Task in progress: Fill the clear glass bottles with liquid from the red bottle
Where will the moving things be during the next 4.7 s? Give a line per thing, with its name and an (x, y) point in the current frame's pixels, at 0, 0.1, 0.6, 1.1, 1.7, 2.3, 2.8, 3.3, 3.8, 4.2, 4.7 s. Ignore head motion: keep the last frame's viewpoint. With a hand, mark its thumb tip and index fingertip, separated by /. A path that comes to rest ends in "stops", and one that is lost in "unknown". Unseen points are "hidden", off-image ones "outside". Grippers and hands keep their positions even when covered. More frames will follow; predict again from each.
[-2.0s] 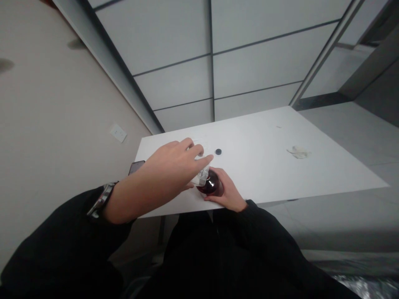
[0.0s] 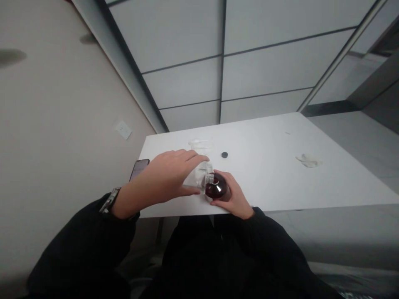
red bottle: (218, 188) (217, 188) (226, 189) (225, 186) (224, 183) (222, 182) stops
square clear glass bottle: (197, 179) (188, 177) (178, 174) (174, 170) hidden hidden hidden hidden hidden hidden hidden
square clear glass bottle: (205, 168) (205, 168) (205, 168) (203, 172) (193, 168) (196, 175) (199, 175) stops
left hand: (196, 189)/(204, 164) (187, 189)/(191, 163) (179, 181)/(176, 163) (205, 180)/(208, 165) (195, 178)/(192, 156) (198, 186)/(203, 167) (201, 185)/(207, 169) (204, 183)/(210, 170) stops
right hand: (207, 204)/(212, 172) (208, 204)/(213, 173) (219, 199)/(226, 174) (217, 197)/(228, 172) (216, 196)/(227, 171) (215, 194)/(222, 165) stops

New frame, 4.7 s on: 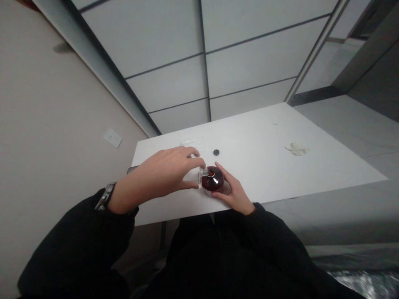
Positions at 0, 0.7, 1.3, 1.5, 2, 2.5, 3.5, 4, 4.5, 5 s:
red bottle: (213, 180) (214, 180) (214, 180) (214, 180) (213, 180) (213, 180) (214, 180) (215, 181) (223, 188) (218, 182)
square clear glass bottle: (191, 175) (192, 175) (194, 174) (194, 174) (196, 174) (199, 176) (207, 177) (211, 178) (199, 169) (189, 161)
left hand: (196, 184)/(201, 170) (194, 183)/(199, 169) (195, 182)/(200, 168) (194, 182)/(201, 168) (196, 181)/(204, 167) (196, 180)/(203, 168) (204, 176)/(211, 170) (207, 173)/(210, 172) (214, 167)/(211, 176) (190, 168)/(201, 147)

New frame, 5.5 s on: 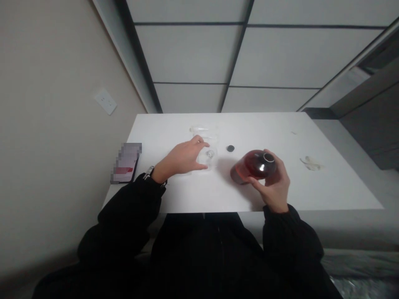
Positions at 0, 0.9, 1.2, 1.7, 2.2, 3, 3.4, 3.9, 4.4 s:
red bottle: (253, 167) (255, 166) (259, 178) (244, 184) (243, 181) (244, 179) (245, 178) stops
square clear glass bottle: (186, 172) (185, 173) (207, 191) (212, 188) stops
left hand: (206, 167)/(208, 147) (191, 182)/(179, 162) (211, 203)/(201, 178) (217, 201)/(206, 177) stops
right hand: (244, 176)/(264, 151) (242, 175)/(264, 155) (246, 191)/(266, 163) (242, 193)/(245, 169) (243, 186)/(239, 168) (245, 183)/(236, 168) (246, 182)/(236, 168) (248, 180)/(238, 166) (249, 179)/(239, 166)

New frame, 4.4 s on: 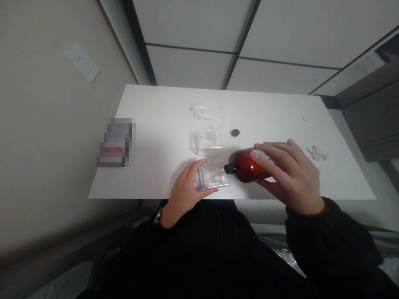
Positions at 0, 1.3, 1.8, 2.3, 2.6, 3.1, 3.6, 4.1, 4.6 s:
red bottle: (255, 165) (260, 162) stops
right hand: (255, 167)/(249, 153) (259, 164)/(253, 150) (261, 164)/(252, 151) (264, 163)/(253, 151) (264, 163)/(254, 151) (265, 162)/(251, 153) (262, 164)/(250, 155) stops

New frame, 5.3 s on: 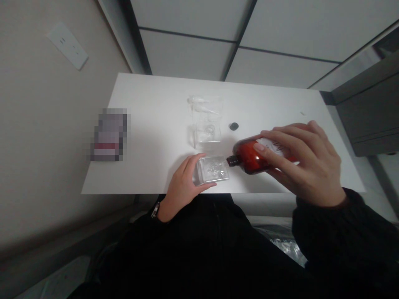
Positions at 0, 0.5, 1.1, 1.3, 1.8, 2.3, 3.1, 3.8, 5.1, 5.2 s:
red bottle: (265, 154) (263, 155) (273, 157) (276, 159) (288, 157) (275, 161) (270, 159) (273, 160) (282, 154) (281, 155)
square clear glass bottle: (212, 169) (213, 169) (177, 147) (178, 142) stops
square clear glass bottle: (206, 135) (206, 135) (206, 135) (206, 135) (206, 135) (227, 167) (223, 169) stops
left hand: (216, 183)/(207, 156) (216, 183)/(207, 154) (183, 158)/(171, 135) (181, 154)/(172, 131) (203, 146)/(208, 121) (225, 179)/(230, 152) (221, 183)/(219, 155) stops
right hand: (260, 158)/(251, 148) (256, 161)/(252, 146) (254, 171)/(288, 140) (257, 172)/(290, 142) (266, 170)/(303, 141) (262, 171)/(287, 145) (264, 163)/(267, 147) (269, 161)/(265, 151) (278, 158)/(266, 150) (277, 158)/(266, 151)

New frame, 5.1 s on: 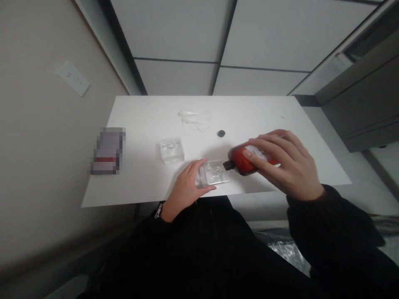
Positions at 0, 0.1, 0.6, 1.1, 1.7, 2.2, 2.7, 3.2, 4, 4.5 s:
right hand: (257, 159)/(241, 153) (257, 159)/(241, 153) (260, 157)/(242, 153) (262, 156)/(241, 152) (263, 157)/(238, 154) (260, 160)/(235, 157) (260, 159)/(231, 158) (258, 159)/(227, 160) (253, 160)/(220, 163) (252, 160)/(224, 162)

